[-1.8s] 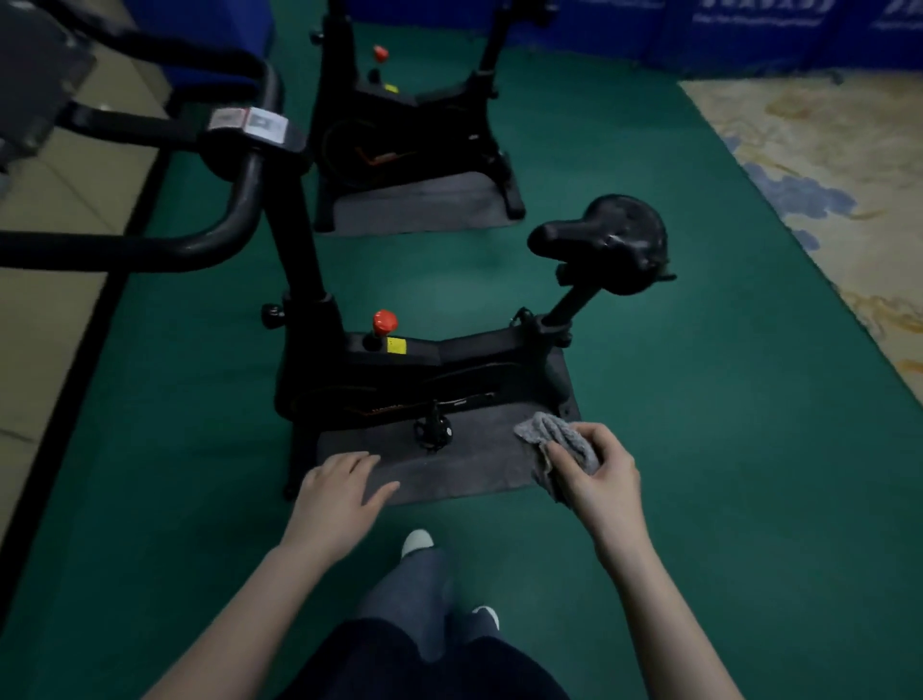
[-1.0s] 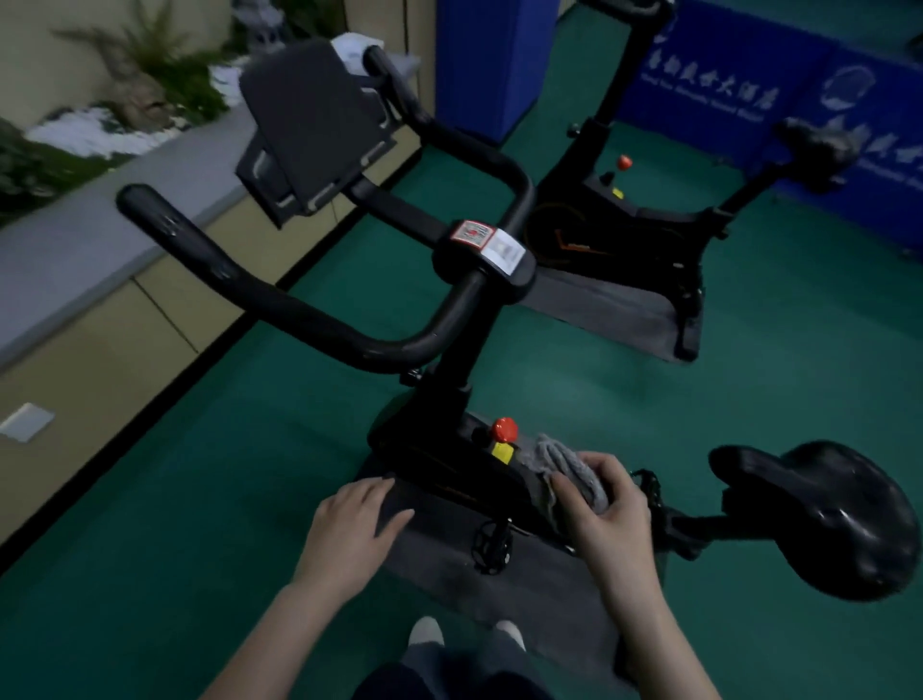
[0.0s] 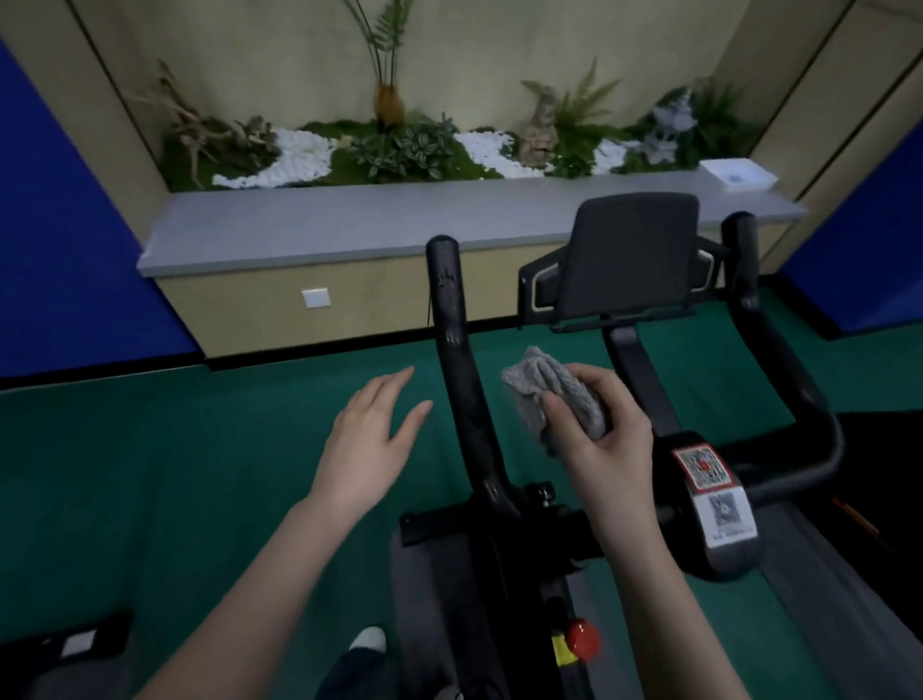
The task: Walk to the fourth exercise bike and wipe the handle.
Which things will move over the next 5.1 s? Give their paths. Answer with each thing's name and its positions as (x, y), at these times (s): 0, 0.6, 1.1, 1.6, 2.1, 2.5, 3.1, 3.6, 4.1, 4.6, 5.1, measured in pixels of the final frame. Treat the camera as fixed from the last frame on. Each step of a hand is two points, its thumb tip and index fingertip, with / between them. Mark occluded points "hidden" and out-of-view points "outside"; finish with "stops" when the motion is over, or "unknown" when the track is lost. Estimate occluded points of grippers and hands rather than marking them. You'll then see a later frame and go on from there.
gray cleaning cloth: (552, 394) (418, 224) (468, 284) (450, 277) (444, 270) (452, 270) (444, 263) (427, 258) (437, 314) (463, 316) (459, 244)
left hand: (427, 402)/(412, 363) (433, 291)/(428, 269) (441, 322)/(433, 277) (449, 343)/(443, 312) (447, 340)/(444, 322) (449, 344)/(448, 324) (450, 345)/(445, 322) (447, 349)/(445, 325) (439, 355)/(436, 333) (444, 354)/(443, 329) (446, 360)/(442, 332)
right hand: (548, 396)/(554, 379) (426, 218)/(414, 213) (465, 286)/(459, 285) (459, 286)/(445, 267) (448, 265)/(439, 252) (439, 274)/(453, 261) (454, 262)/(444, 246) (422, 253)/(418, 247) (442, 317)/(430, 313) (473, 317)/(465, 306) (465, 240)/(453, 230)

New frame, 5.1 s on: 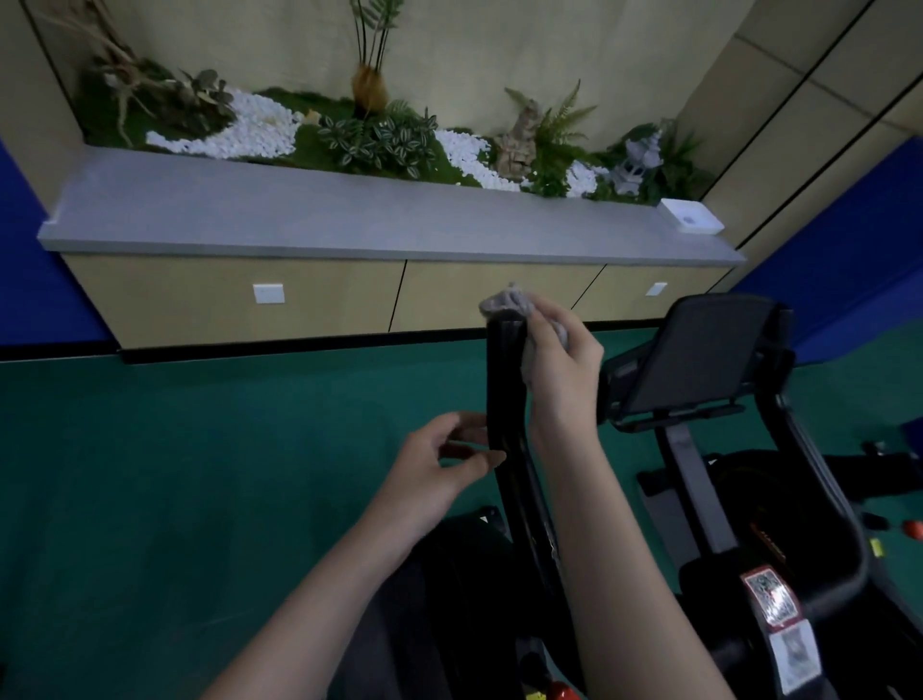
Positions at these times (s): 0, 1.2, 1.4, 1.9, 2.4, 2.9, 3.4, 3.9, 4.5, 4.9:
gray cleaning cloth: (522, 318) (533, 426) (540, 436) (533, 484) (537, 466) (540, 470) (561, 506) (550, 536) (535, 505) (510, 455)
left hand: (498, 455)/(501, 426) (500, 451)/(500, 427) (500, 449)/(499, 424) (496, 400)/(501, 363) (538, 373)/(524, 371) (540, 370)/(523, 374) (538, 364)/(522, 374) stops
right hand: (530, 315)/(517, 301) (522, 440)/(531, 413) (535, 437)/(534, 412) (542, 456)/(540, 428) (520, 453)/(528, 437) (523, 449)/(534, 437) (543, 454)/(514, 471) (552, 496)/(534, 483) (526, 493)/(549, 489) (500, 467)/(517, 452)

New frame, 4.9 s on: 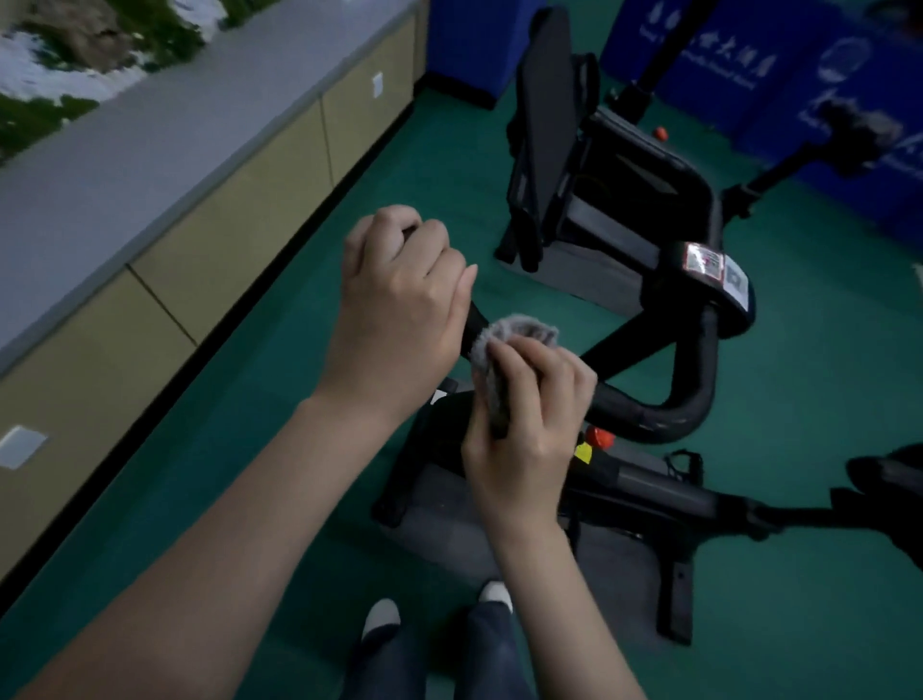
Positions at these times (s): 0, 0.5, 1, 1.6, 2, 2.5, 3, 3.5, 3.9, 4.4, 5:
gray cleaning cloth: (505, 357) (560, 395) (582, 425) (480, 425) (535, 449) (544, 453) (639, 495) (621, 435) (664, 422) (643, 381) (669, 388)
left hand: (459, 254)/(441, 276) (463, 257)/(444, 272) (463, 257)/(444, 272) (463, 257)/(442, 273) (460, 253)/(441, 274) (559, 342)/(537, 322) (562, 353)/(528, 343) stops
right hand: (507, 373)/(508, 349) (537, 391)/(564, 375) (553, 420)/(584, 410) (479, 385)/(500, 383) (523, 414)/(547, 401) (528, 417)/(544, 405) (625, 471)/(657, 468) (610, 441)/(638, 407) (655, 428)/(665, 391) (616, 376)/(606, 383) (667, 396)/(631, 392)

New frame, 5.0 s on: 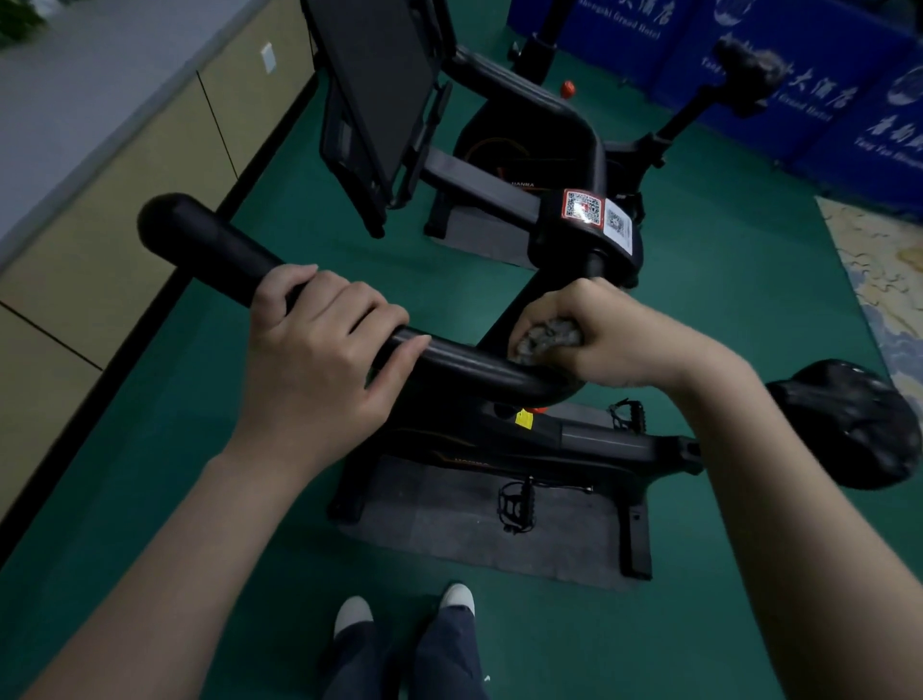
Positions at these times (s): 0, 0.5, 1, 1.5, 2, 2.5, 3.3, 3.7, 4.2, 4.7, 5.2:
gray cleaning cloth: (548, 339) (601, 379) (539, 421) (526, 432) (570, 412) (600, 373) (617, 332) (617, 289) (577, 264) (573, 307) (580, 275)
left hand: (414, 318)/(388, 312) (414, 312)/(388, 310) (411, 308)/(387, 310) (413, 312)/(387, 313) (527, 348)/(495, 345) (526, 344)/(493, 352) stops
right hand: (548, 347)/(512, 350) (599, 372)/(614, 357) (562, 404)/(577, 386) (552, 399)/(542, 379) (588, 374)/(562, 360) (607, 347)/(608, 331) (607, 335)/(601, 309) (609, 294)/(614, 271) (585, 272)/(573, 256) (557, 318)/(539, 314) (569, 271)/(556, 274)

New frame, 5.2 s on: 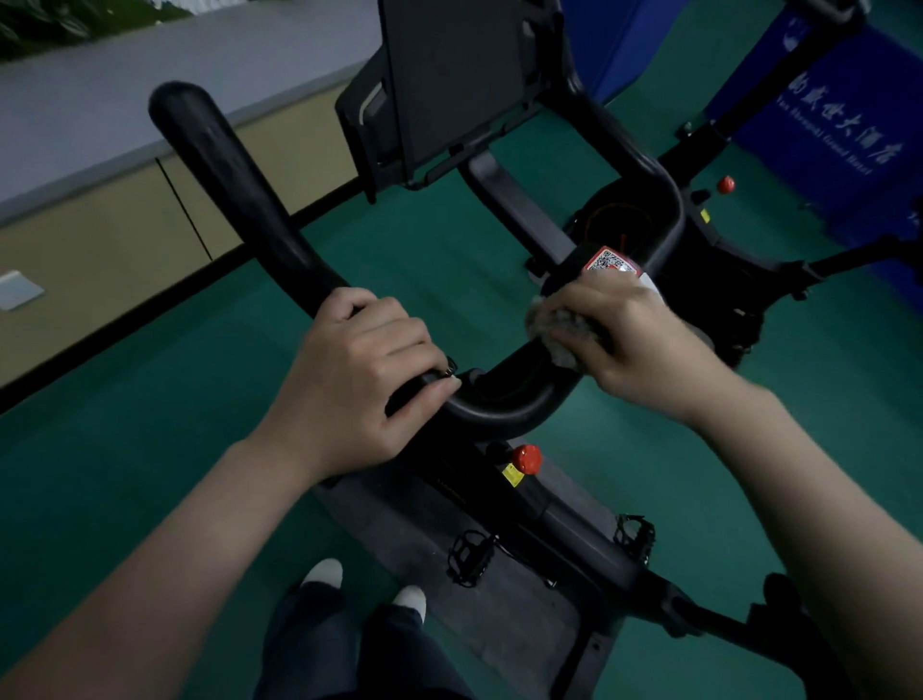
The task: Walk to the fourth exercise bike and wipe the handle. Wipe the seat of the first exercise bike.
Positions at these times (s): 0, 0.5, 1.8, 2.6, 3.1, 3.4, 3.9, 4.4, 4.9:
gray cleaning cloth: (565, 332) (599, 404) (590, 596) outside outside outside outside outside outside
left hand: (456, 363)/(435, 366) (456, 362)/(436, 366) (513, 452)/(505, 411) outside outside outside/(791, 698) outside/(782, 667) outside outside
right hand: (555, 323)/(542, 320) (605, 397)/(612, 385) (593, 584)/(599, 564) outside outside outside outside outside outside

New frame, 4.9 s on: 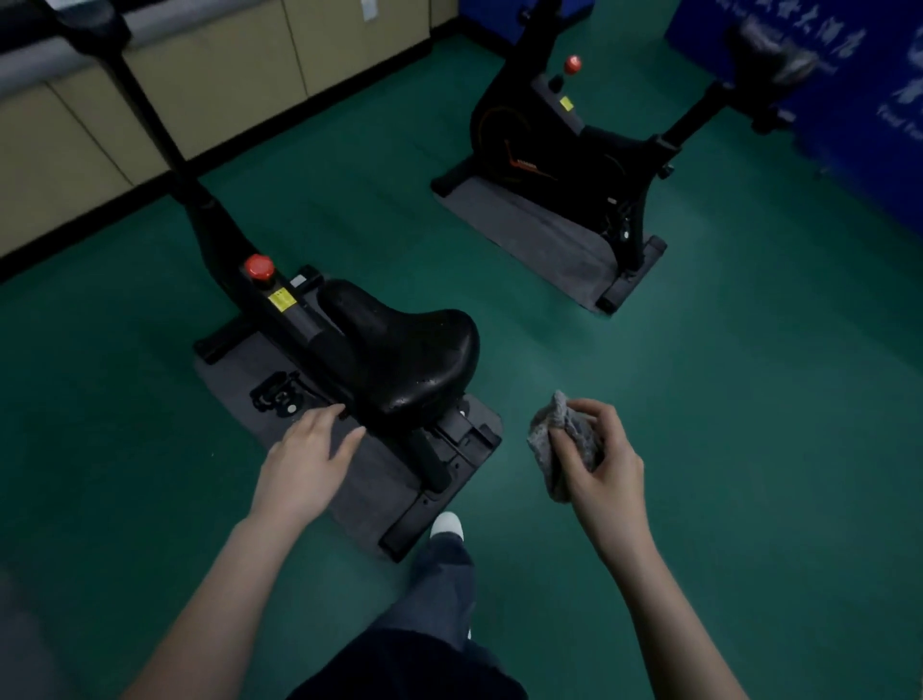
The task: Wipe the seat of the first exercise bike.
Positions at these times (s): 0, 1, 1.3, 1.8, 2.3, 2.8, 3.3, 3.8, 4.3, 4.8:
gray cleaning cloth: (562, 442) (462, 278) (427, 276) (342, 345) (338, 323) (386, 304) (410, 314) (442, 301) (467, 309) (434, 347)
left hand: (361, 426)/(340, 399) (361, 357)/(338, 357) (358, 364)/(342, 366) (351, 376)/(353, 368) (352, 376)/(358, 360) (352, 380)/(357, 363) (353, 372)/(357, 363) (450, 399)/(350, 373) (451, 404)/(356, 377) (446, 411)/(354, 386)
right hand: (553, 433)/(562, 418) (455, 281)/(442, 263) (425, 277)/(405, 265) (352, 341)/(333, 352) (354, 313)/(332, 326) (389, 309)/(375, 302) (414, 319)/(397, 312) (434, 304)/(422, 305) (464, 310)/(449, 308) (447, 349)/(424, 343)

